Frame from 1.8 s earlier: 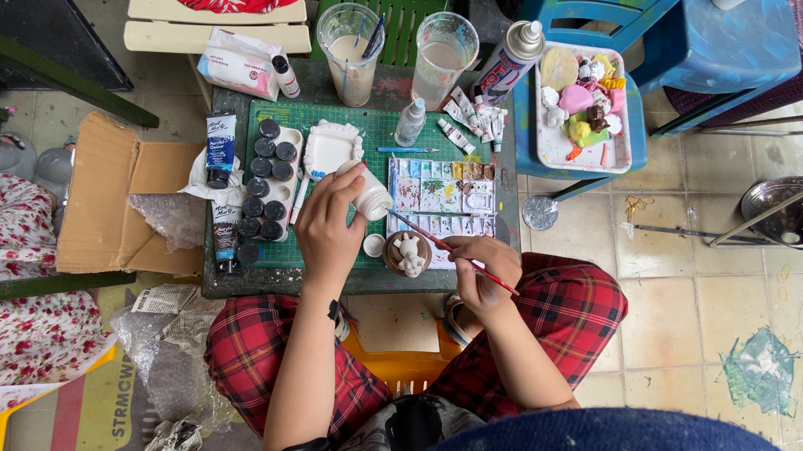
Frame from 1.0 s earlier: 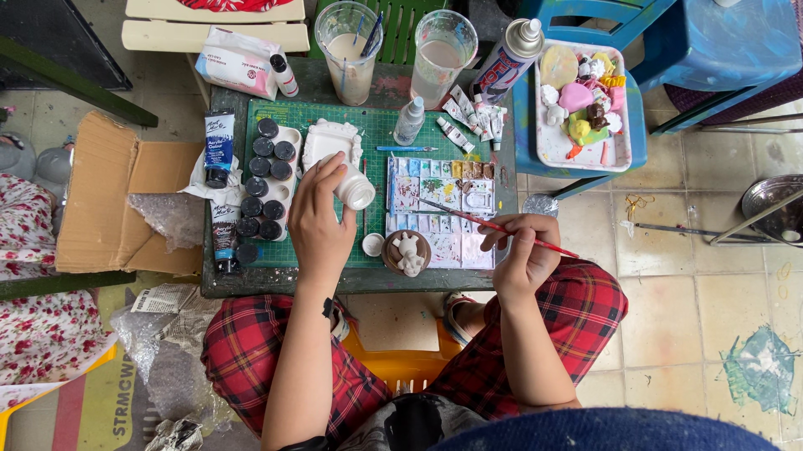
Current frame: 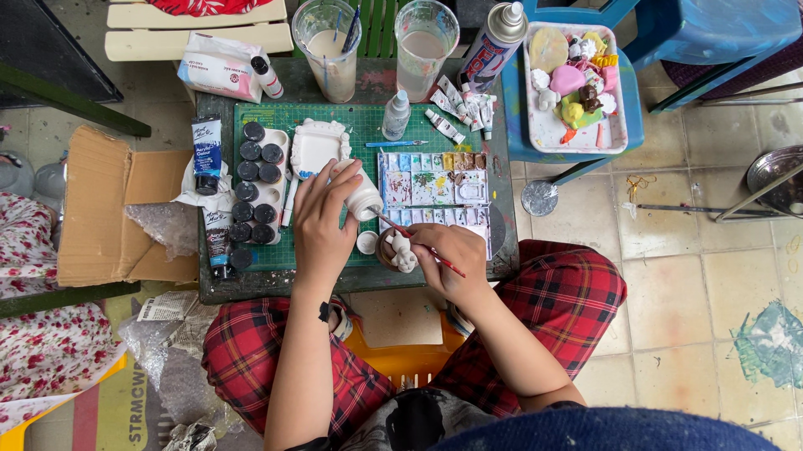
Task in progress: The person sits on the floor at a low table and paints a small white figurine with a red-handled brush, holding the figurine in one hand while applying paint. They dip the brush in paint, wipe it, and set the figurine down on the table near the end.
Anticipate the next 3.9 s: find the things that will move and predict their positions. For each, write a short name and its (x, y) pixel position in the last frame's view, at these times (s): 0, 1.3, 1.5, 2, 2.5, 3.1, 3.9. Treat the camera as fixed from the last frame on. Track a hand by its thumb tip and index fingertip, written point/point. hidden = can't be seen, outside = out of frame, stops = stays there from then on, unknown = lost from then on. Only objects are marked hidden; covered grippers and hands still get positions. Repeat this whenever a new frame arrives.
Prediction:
red-handled paintbrush: (419, 244) (432, 177) (429, 178) stops
small white paint jar: (361, 197) (317, 199) (319, 199) (322, 200) (341, 217) (339, 218) (340, 246)
left hand: (358, 205)/(355, 181) (323, 214)/(300, 181) (324, 212)/(303, 180) (329, 212)/(307, 184) (354, 227)/(336, 202) (339, 229)/(335, 201) (348, 257)/(334, 234)
right hand: (412, 244)/(417, 240) (435, 179)/(436, 176) (430, 179)/(431, 175) (429, 177)/(427, 174) stops

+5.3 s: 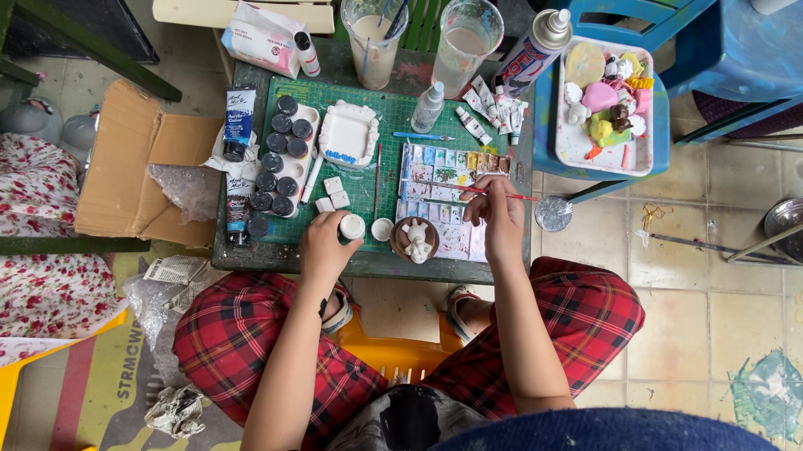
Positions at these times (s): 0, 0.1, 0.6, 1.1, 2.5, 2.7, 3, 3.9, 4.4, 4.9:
red-handled paintbrush: (486, 193) (485, 191) (481, 173) (470, 170) (459, 168) (459, 168) (457, 167) (441, 169) stops
left hand: (361, 242)/(346, 212) (358, 239)/(346, 213) (356, 245)/(341, 226) (357, 248)/(341, 227) (404, 279)/(396, 220) (405, 277)/(394, 219) (411, 276)/(401, 216) stops
right hand: (499, 183)/(484, 189) (494, 180)/(481, 187) (485, 167)/(480, 171) (471, 163)/(467, 167) (457, 161)/(456, 164) (460, 161)/(458, 165) (454, 161)/(452, 165) (441, 164)/(440, 167) stops

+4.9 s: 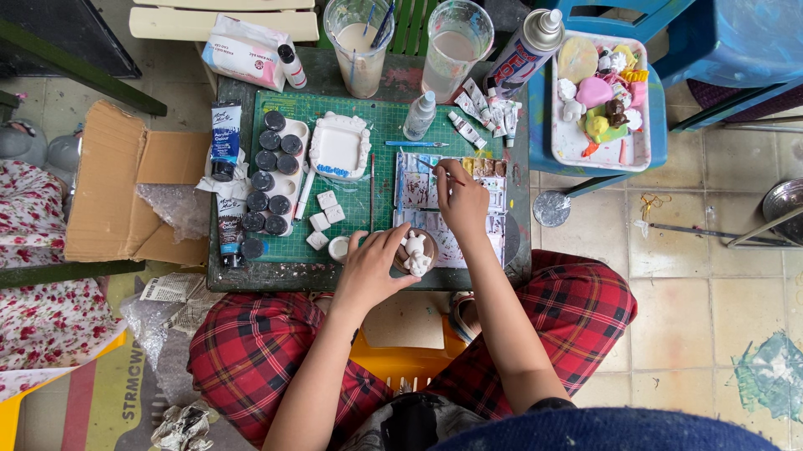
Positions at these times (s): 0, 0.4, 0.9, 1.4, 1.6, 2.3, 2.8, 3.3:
red-handled paintbrush: (442, 173) (440, 175) (435, 172) (463, 171) (544, 205) (564, 241) (549, 250) (535, 240)
white figurine with brown disc: (415, 252) (415, 253) (414, 253) (416, 253) (416, 253) (392, 246) (395, 258) (396, 257)
left hand: (416, 280)/(404, 223) (416, 280)/(403, 223) (415, 281)/(404, 220) (415, 281)/(418, 224) (415, 275)/(418, 217) (392, 251)/(390, 215) (399, 272)/(395, 228) (400, 269)/(396, 229)
right hand: (438, 170)/(438, 171) (440, 170)/(439, 172) (434, 172)/(435, 172) (459, 167)/(456, 167) (526, 174)/(537, 178) (521, 247)/(515, 245) (492, 259)/(493, 257) (481, 251)/(482, 252)

